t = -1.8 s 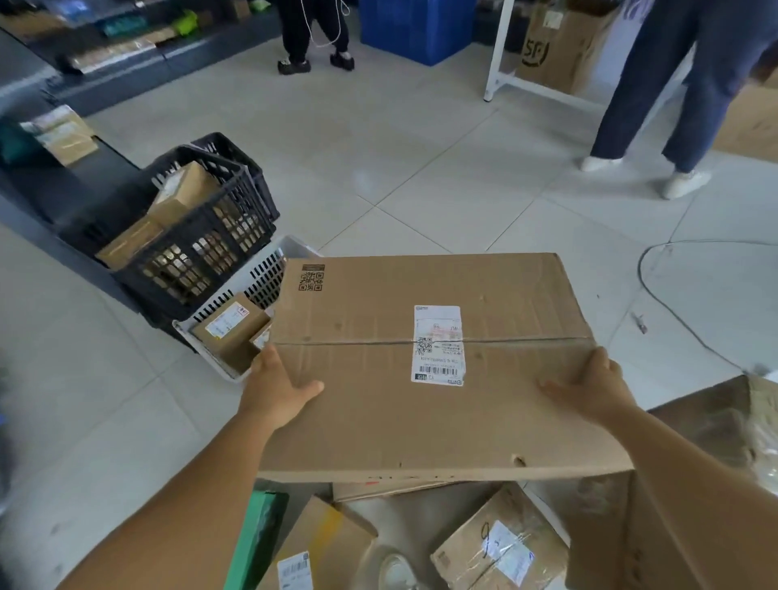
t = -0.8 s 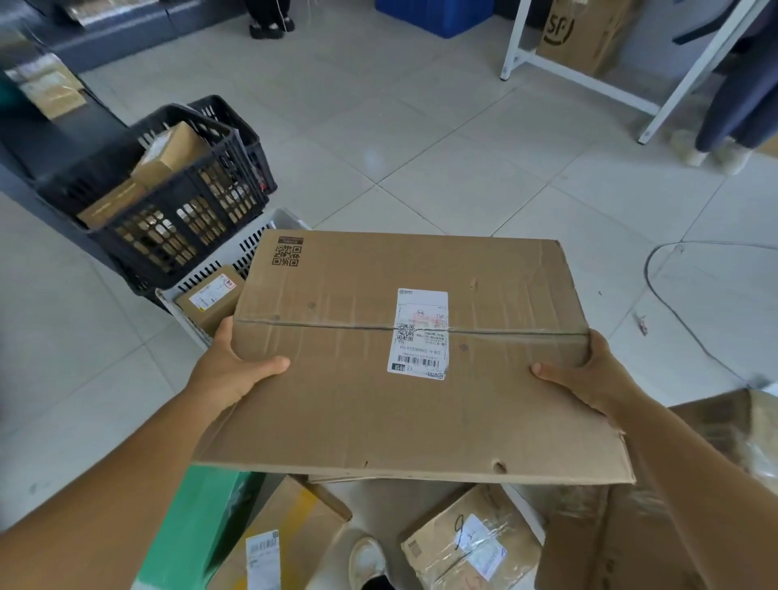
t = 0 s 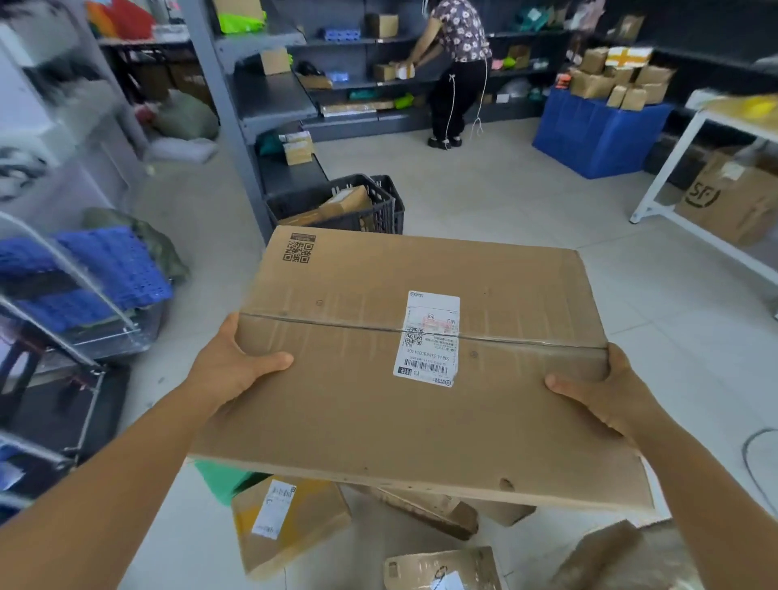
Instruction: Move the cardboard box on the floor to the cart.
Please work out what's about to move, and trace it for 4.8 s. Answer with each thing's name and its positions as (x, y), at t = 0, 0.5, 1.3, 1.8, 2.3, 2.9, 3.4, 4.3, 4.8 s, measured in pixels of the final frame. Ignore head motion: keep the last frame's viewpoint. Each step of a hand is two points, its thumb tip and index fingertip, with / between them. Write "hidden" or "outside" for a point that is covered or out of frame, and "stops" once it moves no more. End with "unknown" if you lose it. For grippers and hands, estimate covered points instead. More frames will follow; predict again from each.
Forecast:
smooth cardboard box with central white label: (423, 359) (283, 406) outside hidden hidden hidden hidden outside outside
left hand: (292, 355)/(240, 309) (80, 451)/(13, 394) unknown
right hand: (545, 374)/(594, 343) (439, 395)/(485, 344) (13, 472)/(109, 351) outside unknown

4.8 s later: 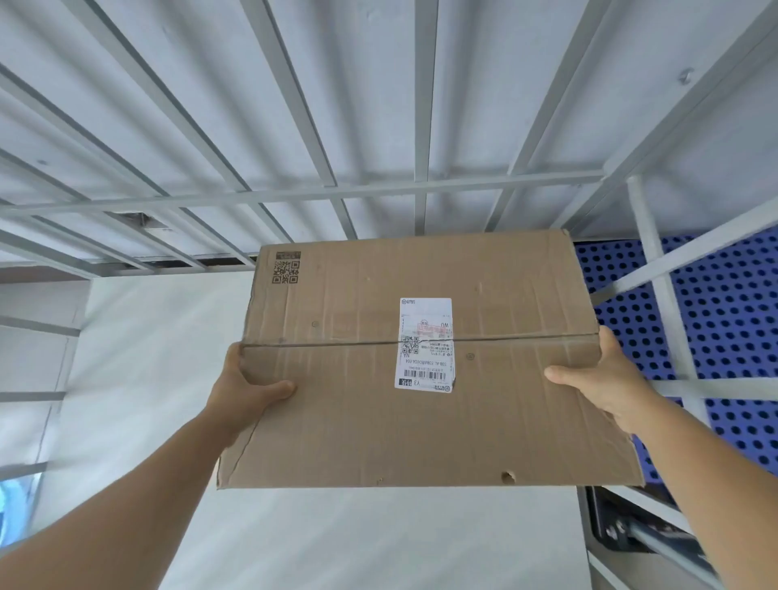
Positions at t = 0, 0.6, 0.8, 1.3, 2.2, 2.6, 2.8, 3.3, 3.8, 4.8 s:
smooth cardboard box with central white label: (423, 359) (434, 336) (435, 335) (436, 334) (415, 339) (415, 339) (415, 339) (415, 339) (415, 339) hidden
left hand: (298, 388)/(255, 348) (324, 364)/(290, 332) (329, 362)/(295, 330) (330, 362)/(294, 331) (386, 442)/(353, 354) outside unknown
right hand: (545, 371)/(602, 325) (536, 355)/(586, 316) (533, 355)/(581, 317) (533, 351)/(576, 313) (519, 447)/(587, 351) outside unknown

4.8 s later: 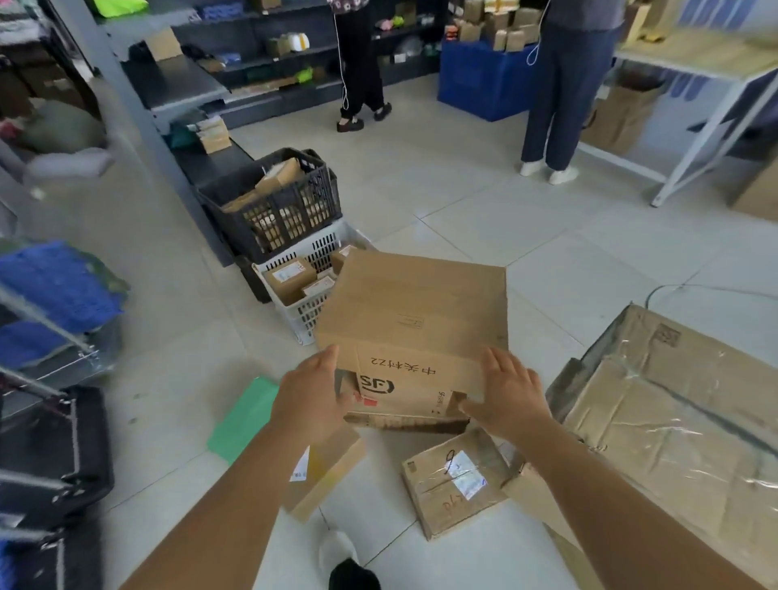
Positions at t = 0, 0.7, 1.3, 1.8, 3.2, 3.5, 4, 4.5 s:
plain cardboard box with rectangular stamp: (416, 316) (416, 316) (417, 315) (420, 318) (284, 241) (221, 249) outside outside
left hand: (352, 385)/(331, 336) (338, 297)/(332, 271) (361, 293)/(343, 275) (360, 298)/(339, 278) (165, 254)/(99, 225) (72, 288)/outside outside unknown
right hand: (459, 394)/(484, 337) (447, 317)/(478, 293) (473, 318)/(504, 308) (470, 317)/(503, 307) (372, 224)/(409, 192) (326, 213)/(354, 177) (162, 237)/(186, 176) outside

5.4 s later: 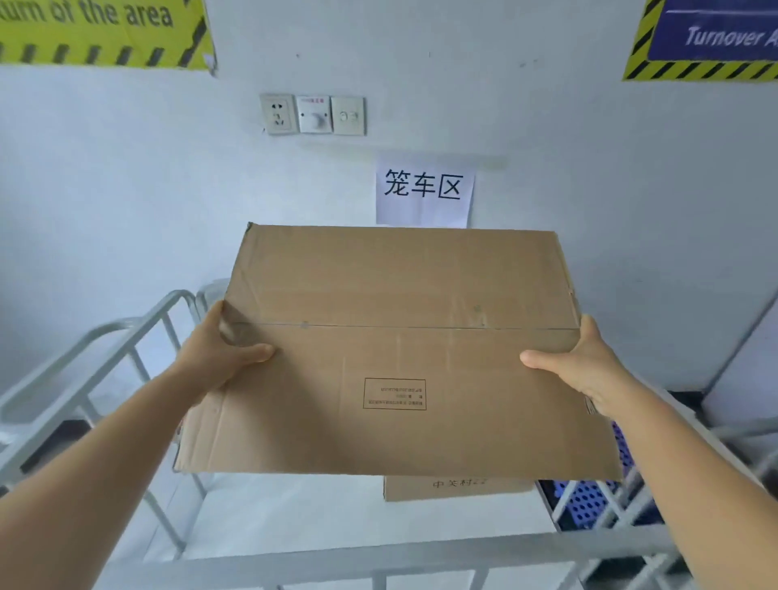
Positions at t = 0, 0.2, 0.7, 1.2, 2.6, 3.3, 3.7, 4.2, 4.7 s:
plain cardboard box with rectangular stamp: (399, 347) (361, 345) (294, 357) (272, 379) (287, 428) (297, 432) (298, 434) (292, 429) (292, 429)
left hand: (283, 348)/(224, 300) (257, 352)/(207, 320) (196, 367)/(156, 342) (190, 382)/(162, 362) (226, 437)/(209, 423) (240, 444)/(223, 429) (240, 448)/(221, 433) (268, 432)/(260, 413) (295, 394)/(294, 363)
right hand: (521, 355)/(582, 313) (461, 347)/(509, 310) (379, 349)/(422, 320) (342, 376)/(383, 361) (337, 431)/(368, 414) (345, 436)/(374, 418) (345, 435)/(372, 418) (324, 428)/(341, 403) (329, 407)/(351, 375)

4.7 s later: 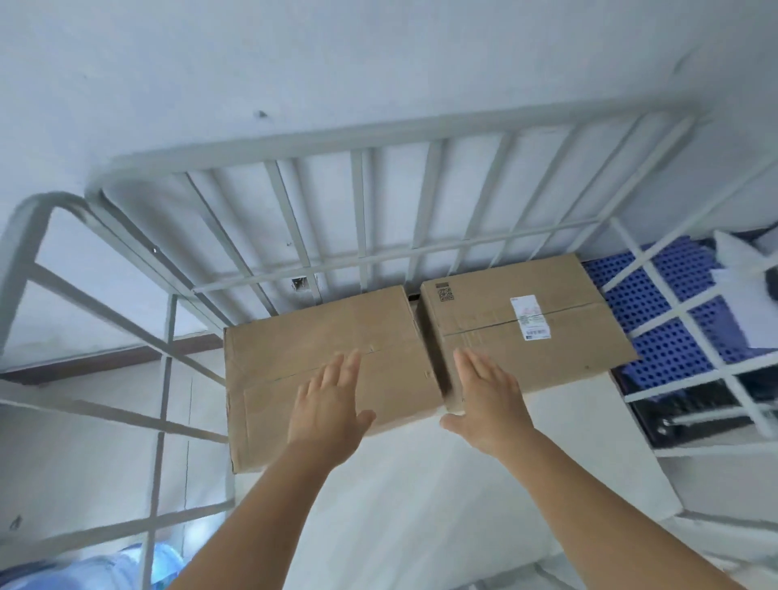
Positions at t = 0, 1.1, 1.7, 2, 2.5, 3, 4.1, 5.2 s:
left hand: (374, 400)/(353, 338) outside unknown
right hand: (437, 409)/(457, 340) outside unknown

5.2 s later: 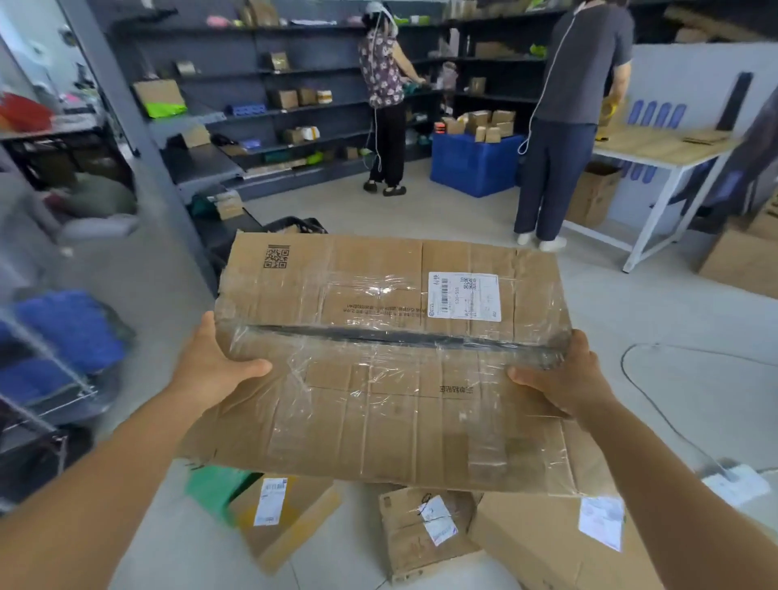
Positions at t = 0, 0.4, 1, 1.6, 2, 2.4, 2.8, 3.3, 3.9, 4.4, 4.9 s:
crumpled, heavily taped cardboard box: (395, 359) (237, 361) outside hidden hidden hidden hidden outside outside outside outside
left hand: (270, 364)/(209, 312) (63, 428)/outside unknown
right hand: (507, 372)/(550, 344) (361, 332)/(401, 290) (54, 421)/(116, 329) outside unknown

